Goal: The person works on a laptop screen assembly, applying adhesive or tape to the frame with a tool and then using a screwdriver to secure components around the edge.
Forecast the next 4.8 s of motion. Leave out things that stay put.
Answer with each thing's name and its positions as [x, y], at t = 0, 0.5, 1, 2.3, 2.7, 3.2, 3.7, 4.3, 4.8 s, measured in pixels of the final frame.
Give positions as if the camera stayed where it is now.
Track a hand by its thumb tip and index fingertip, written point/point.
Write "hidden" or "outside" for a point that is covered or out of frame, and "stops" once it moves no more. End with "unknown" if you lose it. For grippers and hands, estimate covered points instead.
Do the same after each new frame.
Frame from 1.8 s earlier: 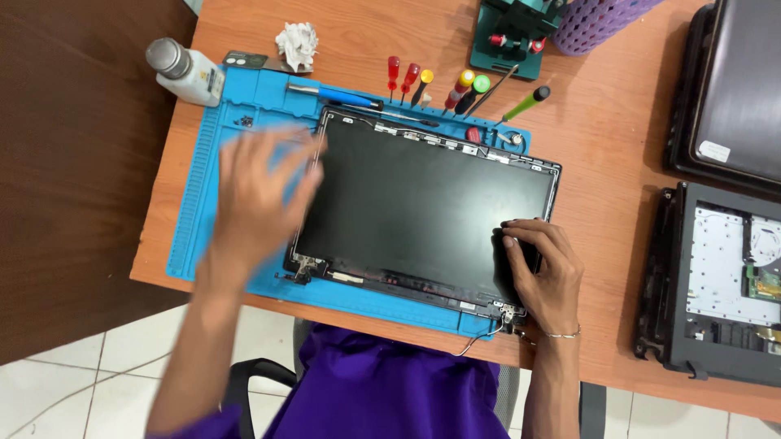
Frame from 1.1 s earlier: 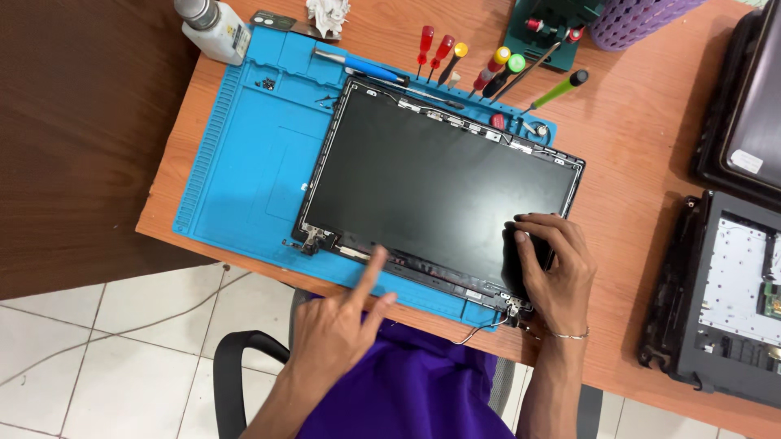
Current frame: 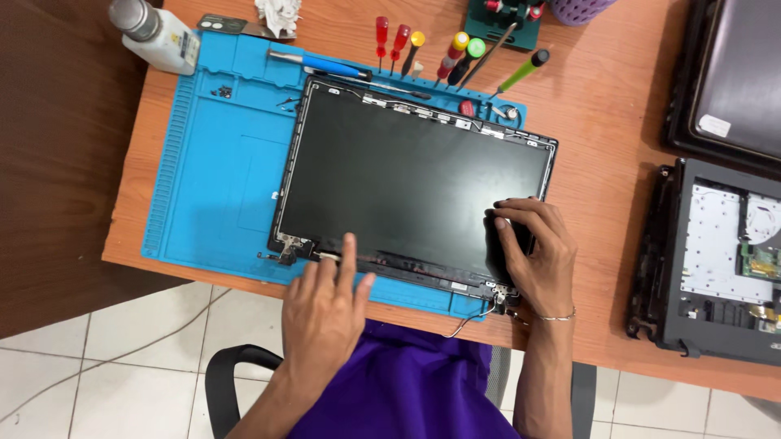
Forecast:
left hand: [380, 285]/[360, 239] [396, 303]/[382, 255] [417, 303]/[412, 257] [394, 266]/[390, 259] [270, 179]/[262, 159] [289, 175]/[278, 153] [287, 179]/[276, 156] [278, 166]/[272, 151] [426, 151]/[433, 132]
right hand: [499, 219]/[499, 211] [499, 219]/[499, 211] [499, 217]/[499, 209] [523, 209]/[536, 188] [534, 209]/[552, 185] [533, 205]/[546, 185] [530, 200]/[541, 181] [535, 200]/[550, 176] [509, 133]/[519, 101]

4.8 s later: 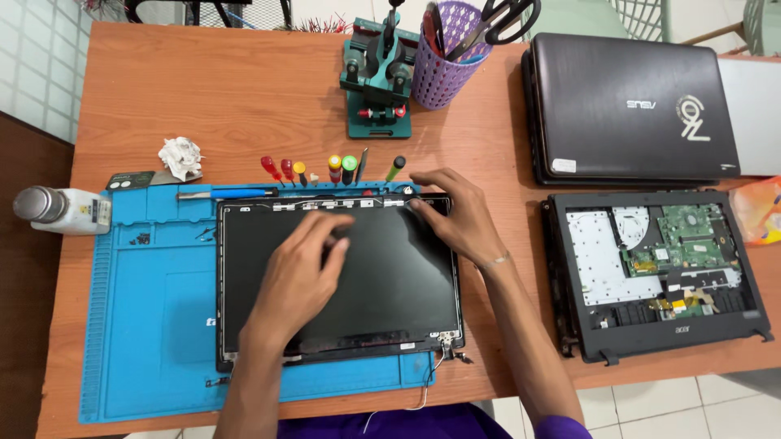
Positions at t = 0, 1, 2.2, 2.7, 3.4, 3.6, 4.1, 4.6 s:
lime green screwdriver with black cap: [393, 173] [392, 173] [203, 280] [128, 224] [169, 177] [172, 178] stops
left hand: [344, 241]/[347, 222] [392, 183]/[387, 171] [233, 273]/[235, 258] [170, 220]/[170, 218] [196, 187]/[191, 186] [200, 188]/[186, 187] [201, 183]/[192, 183] [205, 185]/[198, 185]
right hand: [413, 204]/[413, 177] [411, 202]/[404, 179] [334, 255]/[326, 233] [291, 257]/[285, 198] [290, 257]/[283, 201] [280, 253]/[273, 203] [260, 260]/[244, 213] [259, 259]/[241, 210]

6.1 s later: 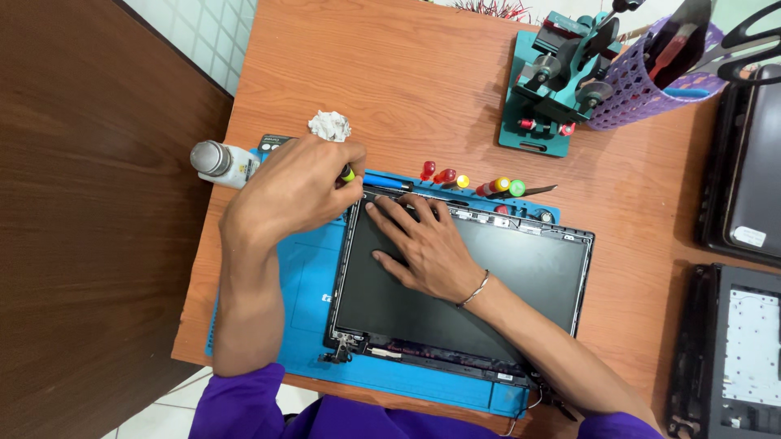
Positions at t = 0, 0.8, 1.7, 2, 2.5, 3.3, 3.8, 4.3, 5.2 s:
left hand: [351, 181]/[345, 180] [355, 183]/[347, 181] [347, 181]/[352, 177] [365, 178]/[358, 183] [352, 187]/[356, 183] [354, 198]/[357, 195] [358, 201]/[361, 191] [373, 199]/[375, 196] [372, 189]/[370, 191]
right hand: [377, 256]/[371, 205] [379, 258]/[375, 211] [382, 256]/[376, 215] [382, 256]/[377, 217] [382, 257]/[376, 218] [382, 260]/[373, 215] [381, 259]/[374, 217] [380, 260]/[376, 224] [383, 258]/[376, 217]

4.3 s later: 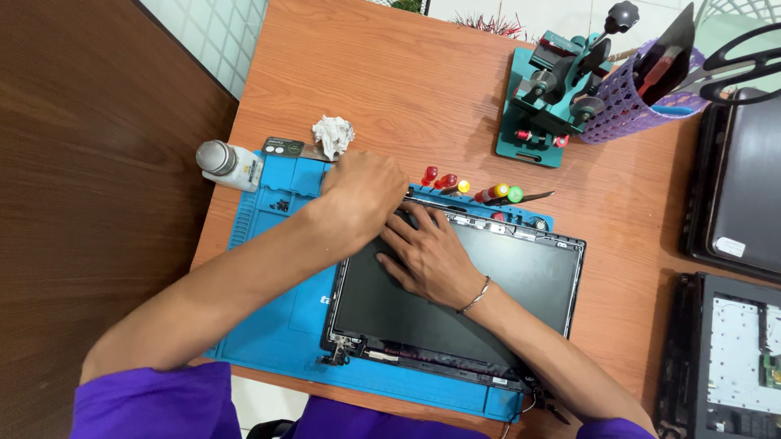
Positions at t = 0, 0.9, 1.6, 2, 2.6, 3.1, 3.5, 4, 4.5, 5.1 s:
left hand: [375, 201]/[377, 198] [374, 191]/[372, 193] [375, 192]/[373, 193] [370, 191]/[369, 183] [361, 183]/[359, 177] [361, 184]/[367, 173] [364, 186]/[371, 172] [359, 194]/[367, 178] [360, 198]/[367, 186] [355, 193]/[359, 184]

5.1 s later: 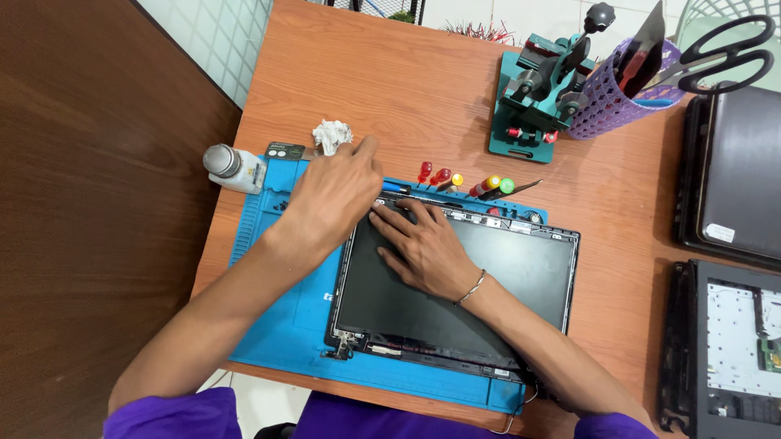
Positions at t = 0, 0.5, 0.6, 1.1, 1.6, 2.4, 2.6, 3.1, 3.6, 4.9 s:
lime green screwdriver with black cap: hidden [319, 192] [293, 201] [223, 238] [218, 243] [274, 221] [298, 211] [304, 214] [286, 275] [299, 334]
left hand: [350, 188]/[354, 178] [329, 199]/[312, 185] [298, 206]/[285, 194] [227, 240]/[219, 233] [220, 245]/[216, 241] [283, 219]/[273, 218] [310, 210]/[302, 208] [315, 214]/[305, 213] [297, 271]/[288, 273] [308, 337]/[298, 335]
right hand: [381, 253]/[374, 214] [379, 252]/[372, 215] [372, 251]/[366, 217] [294, 259]/[287, 209] [285, 259]/[276, 209] [360, 272]/[364, 218] [369, 269]/[374, 217] [376, 272]/[376, 220] [384, 313]/[369, 264] [356, 354]/[360, 344]

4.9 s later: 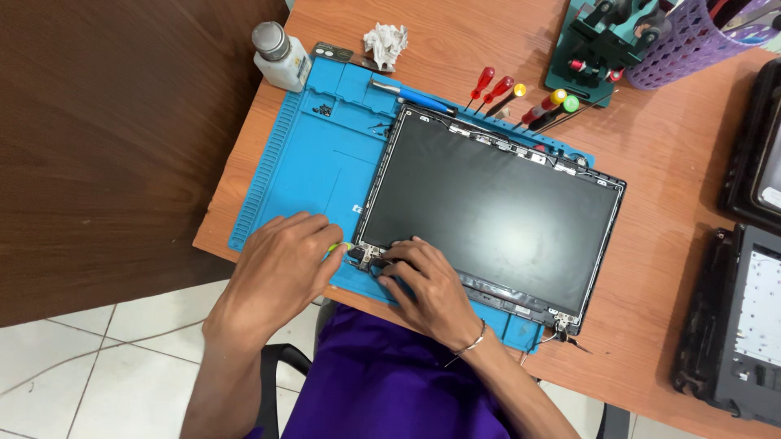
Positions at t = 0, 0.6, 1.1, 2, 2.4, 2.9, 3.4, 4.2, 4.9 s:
left hand: [342, 250]/[332, 248] [345, 253]/[335, 250] [341, 251]/[354, 245] [361, 252]/[371, 245] [356, 250]/[356, 247] [352, 253]/[353, 251] [348, 251]/[350, 248] [356, 250]/[359, 247] [357, 261]/[367, 250]

